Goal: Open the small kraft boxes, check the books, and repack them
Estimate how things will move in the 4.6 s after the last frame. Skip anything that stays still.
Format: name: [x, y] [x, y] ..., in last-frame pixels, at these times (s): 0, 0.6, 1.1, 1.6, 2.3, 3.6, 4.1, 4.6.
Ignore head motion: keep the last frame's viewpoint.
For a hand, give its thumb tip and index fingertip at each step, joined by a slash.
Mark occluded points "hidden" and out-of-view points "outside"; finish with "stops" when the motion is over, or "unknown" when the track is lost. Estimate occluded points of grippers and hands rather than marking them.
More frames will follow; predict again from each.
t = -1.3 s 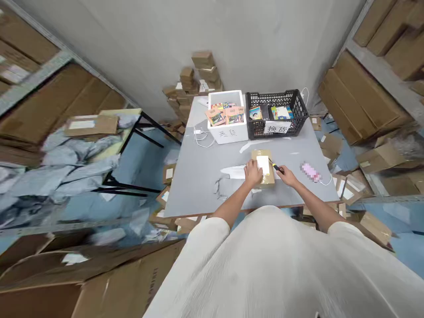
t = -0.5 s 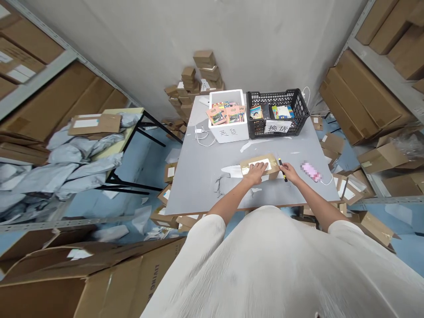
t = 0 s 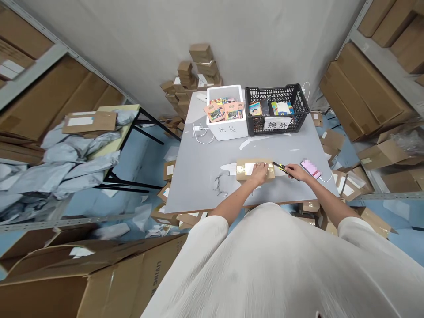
black and yellow utility knife: [284, 168] [280, 166] [291, 175] [291, 170] [283, 170] [286, 165] [291, 165] [296, 166]
left hand: [264, 178]/[268, 168] [265, 180]/[268, 170] [265, 180]/[268, 170] [264, 168]/[267, 157] [264, 167]/[265, 159] [264, 164]/[264, 158] [252, 174]/[251, 166] [251, 179]/[250, 172]

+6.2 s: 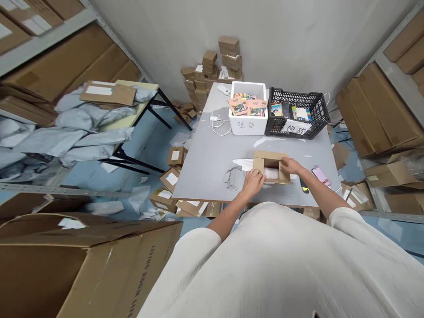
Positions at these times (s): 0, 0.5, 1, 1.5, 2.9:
white protective wrapping: [271, 174] [271, 174] [271, 174] [271, 174] [260, 175]
left hand: [264, 176]/[262, 180] [261, 186]/[268, 176] [259, 183]/[261, 159] stops
right hand: [281, 166]/[279, 162] [276, 172]/[278, 161] [280, 172]/[279, 159] [295, 173]/[299, 163] [265, 179]/[263, 179]

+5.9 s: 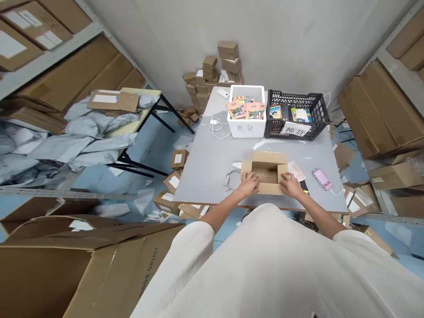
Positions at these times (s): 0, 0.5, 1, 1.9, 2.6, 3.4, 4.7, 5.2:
small kraft box: [266, 173] [268, 167] [247, 145] [231, 146] stops
white protective wrapping: [296, 170] [296, 170] [296, 170] [296, 170] [294, 169] [293, 164] [276, 177] [281, 176]
left hand: [258, 189]/[258, 187] [257, 182]/[260, 182] [241, 168]/[246, 156] [242, 167]/[245, 155] [275, 180]/[278, 173] [278, 184]/[280, 178] [275, 191]/[279, 184] [272, 192]/[274, 185]
right hand: [282, 187]/[279, 185] [281, 183]/[278, 184] [260, 161]/[257, 161] [261, 160]/[258, 157] [297, 179]/[296, 176] [298, 171]/[296, 170] [292, 185]/[288, 181] [286, 184]/[284, 182]

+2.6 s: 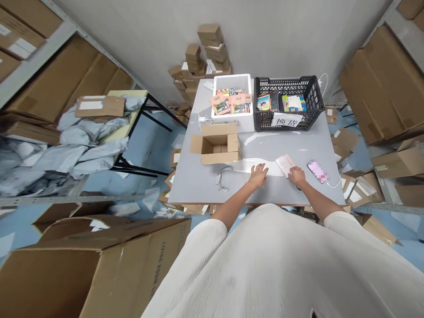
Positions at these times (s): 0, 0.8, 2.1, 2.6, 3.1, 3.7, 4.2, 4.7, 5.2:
white protective wrapping: [286, 164] [284, 159] [266, 175] [272, 172] [269, 174] [266, 175] [274, 178] [277, 177] [281, 172]
small peach-colored book: hidden hidden [268, 174] [267, 175] [265, 176] [265, 175] [282, 170] [291, 173] [290, 174]
left hand: [264, 178]/[268, 169] [268, 181]/[271, 174] [265, 188]/[271, 180] [263, 189]/[266, 182] [257, 187]/[260, 177] [256, 181]/[250, 169] [263, 184]/[264, 176] [264, 184]/[266, 179] [279, 173]/[280, 173]
right hand: [290, 174]/[289, 171] [289, 166]/[289, 165] [283, 181]/[279, 177] [277, 180]/[276, 177] [270, 179]/[274, 178] [269, 178]/[273, 178] [283, 169]/[290, 172] [295, 175]/[295, 173] [294, 176]/[292, 173]

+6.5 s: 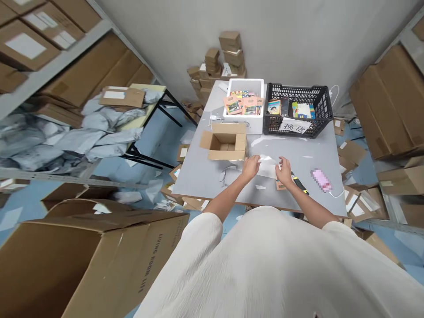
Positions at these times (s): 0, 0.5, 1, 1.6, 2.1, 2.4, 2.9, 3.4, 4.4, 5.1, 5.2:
white protective wrapping: [267, 163] [236, 143] [224, 147] [229, 147] [226, 145] stops
small peach-colored book: [281, 185] [281, 185] [281, 185] [281, 185] [281, 185] [281, 185] [282, 179] [283, 179] [278, 173] [270, 164] [269, 166]
left hand: [259, 162]/[261, 161] [235, 156]/[238, 152] [217, 153]/[221, 151] [222, 149]/[226, 146] [243, 155]/[249, 152] [264, 167]/[269, 165] [277, 186]/[280, 182] [278, 188]/[280, 185] [272, 175]/[273, 177] [270, 164]/[270, 170] [267, 163]/[267, 168]
right hand: [277, 166]/[278, 158] [244, 152]/[240, 149] [229, 152]/[225, 150] [233, 151]/[229, 149] [258, 155]/[255, 152] [281, 168]/[277, 165] [289, 186]/[287, 182] [289, 183]/[286, 180] [282, 176]/[284, 173] [271, 173]/[267, 169] [273, 173]/[270, 168]

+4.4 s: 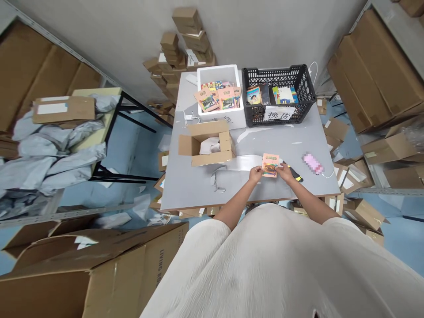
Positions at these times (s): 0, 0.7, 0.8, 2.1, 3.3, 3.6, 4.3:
small peach-colored book: [270, 165] [261, 158] [260, 161] [254, 157] [257, 95] [253, 96] [253, 96]
left hand: [265, 169]/[266, 170] [260, 159]/[261, 165] [257, 158]/[258, 164] [249, 156]/[250, 158] [254, 117]/[254, 115] [254, 123]/[254, 121] [242, 154]/[243, 152]
right hand: [275, 167]/[277, 164] [263, 168]/[259, 164] [265, 167]/[261, 162] [260, 164]/[261, 159] [263, 101]/[265, 101] [262, 110]/[264, 109] [255, 153]/[256, 152]

